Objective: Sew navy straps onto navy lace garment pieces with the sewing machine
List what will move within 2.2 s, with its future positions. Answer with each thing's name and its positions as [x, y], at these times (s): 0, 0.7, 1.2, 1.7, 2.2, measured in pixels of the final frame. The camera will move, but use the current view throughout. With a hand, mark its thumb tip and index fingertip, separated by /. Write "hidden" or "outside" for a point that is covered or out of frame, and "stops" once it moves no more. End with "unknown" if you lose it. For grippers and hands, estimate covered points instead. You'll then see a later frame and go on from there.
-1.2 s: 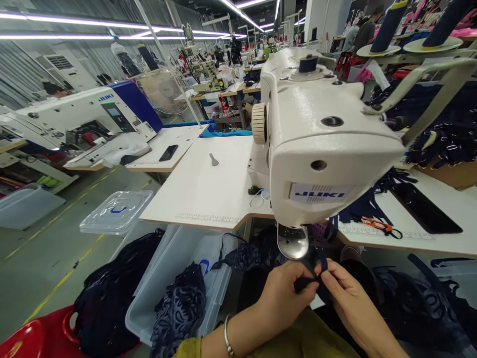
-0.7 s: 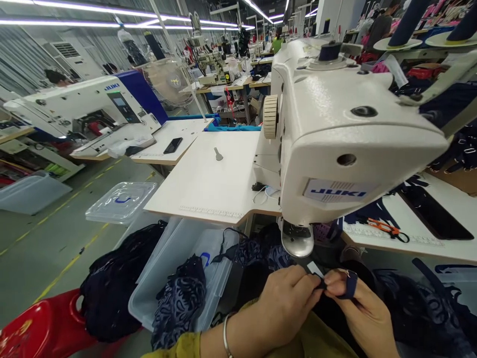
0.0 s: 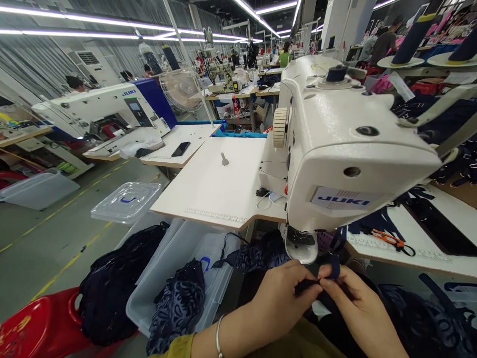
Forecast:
navy lace garment piece: [259, 257] [253, 253] [249, 253] stops
navy strap: [332, 266] [316, 241] hidden hidden hidden
left hand: [317, 289]/[315, 289] [303, 275]/[314, 262] [314, 266]/[310, 244] [314, 261]/[310, 242] [313, 262]/[310, 241]
right hand: [322, 276]/[318, 276] [312, 237]/[310, 234] [312, 223]/[303, 223] [310, 222]/[302, 226] [306, 220]/[303, 224]

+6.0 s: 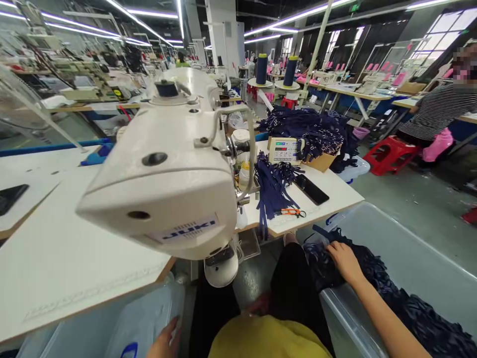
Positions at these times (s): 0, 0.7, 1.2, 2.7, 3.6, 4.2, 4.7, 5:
navy lace garment piece: [322, 265] [280, 287] [220, 334] [227, 269] [227, 266] [227, 267] [228, 268] [233, 263]
left hand: [189, 320]/[192, 312] [236, 272]/[253, 271] [226, 316]/[239, 318] [225, 293]/[226, 271] [223, 291]/[224, 269] [224, 292]/[221, 270] [225, 290]/[222, 270] [227, 286]/[224, 267]
right hand: [331, 250]/[326, 248] [306, 282]/[304, 289] [232, 334]/[222, 314] [233, 254]/[228, 256] [235, 251]/[232, 254] [233, 252]/[231, 256] [233, 253]/[229, 254] [243, 256]/[240, 250]

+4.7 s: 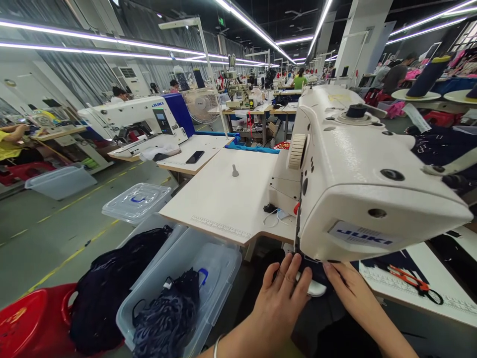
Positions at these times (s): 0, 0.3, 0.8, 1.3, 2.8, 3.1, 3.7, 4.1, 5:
navy lace garment piece: [313, 274] [316, 273] [317, 306] [324, 319] [324, 293] [327, 294] [314, 288] [317, 284] [319, 287]
navy strap: hidden hidden hidden hidden [355, 265] [355, 262] [364, 269] [343, 262] [328, 266]
left hand: [306, 292]/[310, 272] [310, 290]/[313, 272] [243, 252]/[250, 252] [307, 304]/[323, 287] [291, 283]/[310, 270] [296, 285]/[314, 271] [308, 343]/[308, 296] [319, 305]/[327, 291] [314, 311]/[327, 292]
right hand: [323, 265]/[313, 263] [327, 275]/[321, 266] [340, 290]/[332, 287] [326, 265]/[323, 264] [359, 253]/[357, 255] [363, 242]/[366, 248] [358, 272]/[352, 273] [337, 256]/[338, 259] [324, 262]/[331, 273]

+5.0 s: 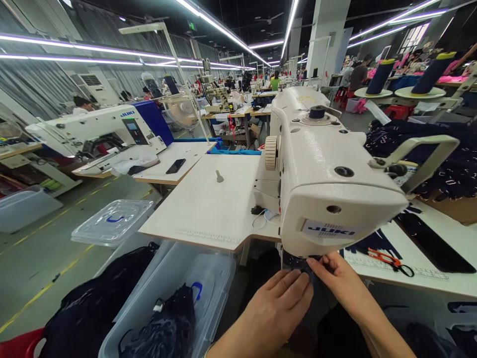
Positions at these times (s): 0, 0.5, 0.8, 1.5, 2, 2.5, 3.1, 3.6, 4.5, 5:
navy lace garment piece: [307, 283] [310, 284] [316, 299] [319, 289] [321, 289] [317, 289] [320, 290] [322, 290] [304, 283] [275, 287]
left hand: [303, 309]/[315, 287] [306, 305]/[316, 285] [309, 301]/[317, 281] [316, 292]/[311, 267] [315, 291]/[311, 267] [316, 295]/[306, 266] [317, 294]/[311, 269] [320, 292]/[311, 266] [292, 291]/[274, 257] unknown
right hand: [310, 257]/[318, 267] [311, 257]/[317, 266] [313, 252]/[309, 252] [302, 244]/[298, 243] [302, 245]/[299, 245] [301, 245]/[298, 247] [307, 245]/[298, 240] [307, 239]/[298, 238] [301, 234]/[292, 219] [317, 233]/[307, 228]

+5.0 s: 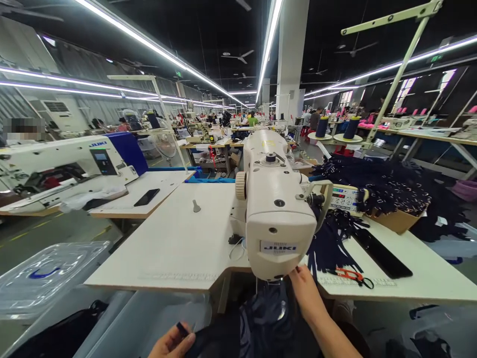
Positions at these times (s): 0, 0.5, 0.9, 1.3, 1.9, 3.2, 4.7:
navy lace garment piece: [252, 325] [227, 336] outside outside outside outside outside
navy strap: hidden [407, 268] [291, 322] [287, 329] [292, 338] [299, 317] [317, 334]
right hand: [286, 256]/[279, 253] [406, 265]/[397, 271] [296, 326]/[288, 325] [291, 336]/[285, 334] [293, 332]/[292, 342] [294, 338]/[291, 332] [296, 345]/[298, 355]

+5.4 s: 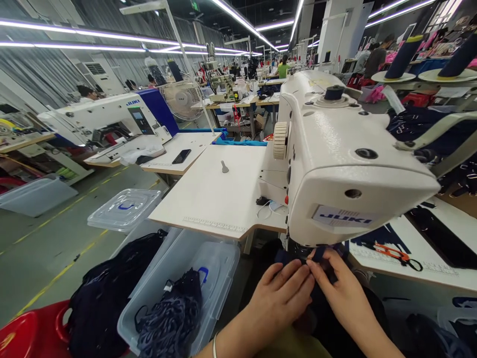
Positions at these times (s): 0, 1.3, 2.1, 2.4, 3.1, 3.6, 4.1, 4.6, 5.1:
navy lace garment piece: [300, 273] [300, 259] [314, 308] [313, 309] [313, 314] [303, 268] [308, 265] [306, 260] [307, 259]
navy strap: [320, 255] hidden [338, 271] [344, 280] [338, 278] [316, 251] hidden hidden hidden
left hand: [308, 297]/[316, 280] [308, 280]/[313, 258] [315, 283]/[314, 281] [310, 288]/[315, 279] [316, 288]/[313, 290] [303, 286]/[315, 274] [307, 276]/[310, 261] [309, 277]/[311, 255] [308, 276]/[310, 255]
right hand: [311, 261]/[313, 261] [314, 233]/[305, 230] [322, 284]/[320, 284] [321, 289]/[320, 289] [319, 285]/[315, 282] [311, 253]/[314, 248] [314, 238]/[306, 237] [313, 234]/[305, 235] [313, 233]/[309, 235]

